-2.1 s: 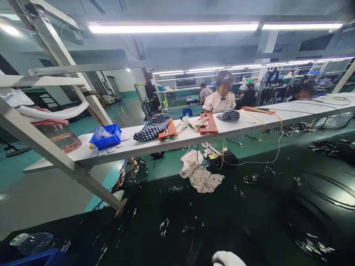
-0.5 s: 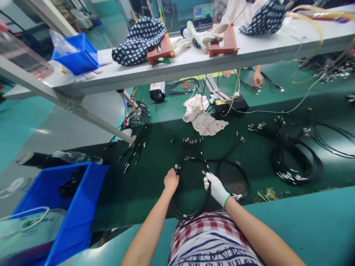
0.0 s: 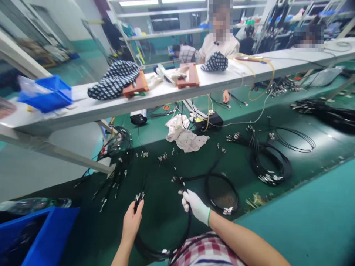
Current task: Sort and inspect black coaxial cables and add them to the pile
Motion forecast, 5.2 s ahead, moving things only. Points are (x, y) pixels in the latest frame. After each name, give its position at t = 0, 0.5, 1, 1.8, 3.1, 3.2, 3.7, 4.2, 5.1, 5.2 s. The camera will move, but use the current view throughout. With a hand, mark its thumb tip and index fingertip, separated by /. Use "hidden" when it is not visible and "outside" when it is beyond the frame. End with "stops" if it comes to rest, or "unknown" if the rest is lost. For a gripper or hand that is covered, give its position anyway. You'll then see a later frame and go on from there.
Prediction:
U-shaped bundle of black coaxial cables: (162, 235) (160, 208) (157, 206) (157, 206) (157, 206) (157, 206) (157, 206) (157, 206) (160, 204) (159, 203)
small looped bundle of black coaxial cables: (220, 191) (220, 191) (216, 187) (217, 192) (217, 190) (218, 189) (221, 186) (216, 181) (215, 176) (215, 176)
right hand: (182, 192)/(181, 195) (169, 196)/(172, 199) (219, 187)/(220, 178) (267, 184)/(265, 175) (260, 153)/(253, 146) (263, 149)/(254, 145) (227, 180)/(224, 175) (234, 177)/(232, 178) stops

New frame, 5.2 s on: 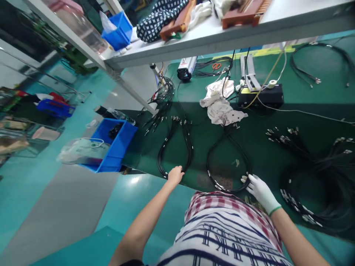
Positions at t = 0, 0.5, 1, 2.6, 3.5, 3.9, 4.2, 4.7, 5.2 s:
small looped bundle of black coaxial cables: (229, 160) (228, 162) (230, 162) (228, 163) (233, 171) (234, 172) (241, 174) (244, 177) (245, 179)
left hand: (184, 171)/(183, 170) (179, 168)/(180, 171) (190, 169)/(192, 169) (200, 161)/(199, 160) (217, 154)/(217, 159) (220, 147)/(221, 152) (229, 161)/(228, 165) (228, 179)/(231, 182) (229, 179)/(228, 178)
right hand: (248, 176)/(247, 174) (248, 175)/(247, 173) (248, 175)/(247, 173) (252, 173)/(252, 165) (253, 171)/(249, 174) (251, 172)/(248, 174) (252, 161)/(252, 154) (251, 156)/(240, 152) (246, 158)/(235, 155)

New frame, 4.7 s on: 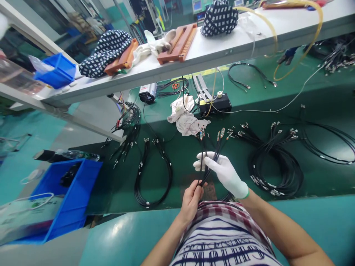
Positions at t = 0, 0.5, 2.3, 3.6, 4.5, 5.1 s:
small looped bundle of black coaxial cables: (210, 177) (210, 179) (213, 175) (268, 169) hidden hidden
left hand: (200, 185)/(205, 185) (199, 184)/(202, 183) (205, 166)/(205, 170) (265, 154)/(265, 145) (223, 154)/(219, 144) (170, 202)/(171, 191)
right hand: (204, 158)/(198, 157) (201, 160)/(196, 161) (226, 174)/(227, 170) (282, 180)/(300, 178) (301, 184)/(313, 181) (210, 180)/(210, 172)

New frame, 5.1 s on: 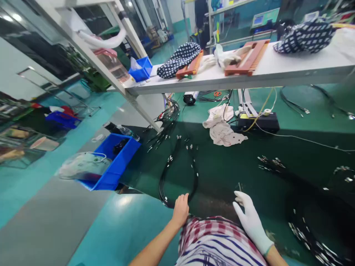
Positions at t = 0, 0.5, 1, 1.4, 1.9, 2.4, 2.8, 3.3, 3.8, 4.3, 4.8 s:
U-shaped bundle of black coaxial cables: (179, 179) (203, 200) (220, 201) (221, 195) (221, 195) (222, 195) (223, 194) (225, 196) (224, 196) (222, 195) (216, 197)
left hand: (186, 205)/(189, 195) (224, 211)/(226, 205) (230, 212)/(232, 211) (226, 207)/(225, 206) (226, 203)/(223, 205) (228, 208)/(223, 202) (225, 205)/(222, 202) (225, 206)/(222, 204) (224, 204)/(225, 202) (224, 208)/(224, 204) (222, 218)/(225, 217)
right hand: (237, 203)/(237, 193) (226, 191)/(220, 190) (230, 200)/(224, 195) (229, 202)/(226, 197) (230, 204)/(225, 197) (229, 204)/(225, 198) (228, 204)/(225, 196) (226, 207)/(226, 201) (226, 206)/(228, 202) (226, 206)/(227, 201) (242, 173)/(235, 180)

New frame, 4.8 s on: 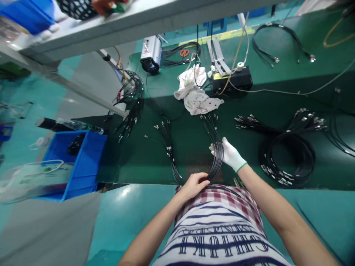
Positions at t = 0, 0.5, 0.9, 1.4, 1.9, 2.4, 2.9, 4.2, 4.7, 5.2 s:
U-shaped bundle of black coaxial cables: (194, 166) (187, 168) (193, 176) (194, 180) (193, 183) (195, 179) (195, 176) (203, 179) (199, 174) (195, 173)
left hand: (208, 180)/(211, 178) (201, 171)/(200, 150) (214, 136)/(213, 134) (218, 146)/(220, 150) (216, 149)/(218, 152) (215, 140)/(213, 142) (216, 143)/(216, 144) (223, 153)/(224, 153) (218, 142)/(218, 143) (216, 134)/(213, 126)
right hand: (221, 137)/(216, 145) (210, 159)/(206, 157) (216, 165)/(209, 161) (217, 157)/(211, 151) (218, 161)/(214, 162) (218, 156)/(210, 147) (217, 153)/(212, 150) (218, 159)/(218, 158) (221, 167)/(220, 163) (206, 160)/(204, 163)

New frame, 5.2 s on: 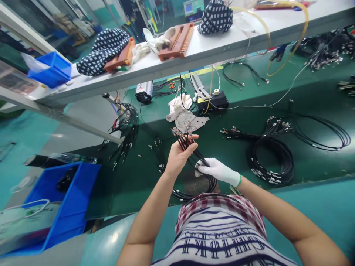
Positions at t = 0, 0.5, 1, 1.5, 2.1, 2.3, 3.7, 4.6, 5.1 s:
U-shaped bundle of black coaxial cables: (189, 181) (191, 182) (202, 184) (202, 186) (203, 185) (202, 185) hidden (236, 189) (224, 187)
single black coaxial cable: hidden (188, 150) (116, 127) (161, 150) (182, 185) (159, 182) (128, 190) stops
left hand: (199, 144)/(198, 139) (198, 154)/(193, 156) (135, 125)/(129, 128) (171, 137)/(171, 137) (183, 189)/(186, 189) (155, 182)/(157, 184) (145, 206)/(141, 203) (181, 137)/(185, 144) (191, 141)/(191, 150)
right hand: (197, 168)/(196, 172) (203, 156)/(202, 159) (229, 151)/(226, 156) (227, 153)/(225, 157) (231, 147)/(228, 149) (231, 147)/(230, 149) unknown

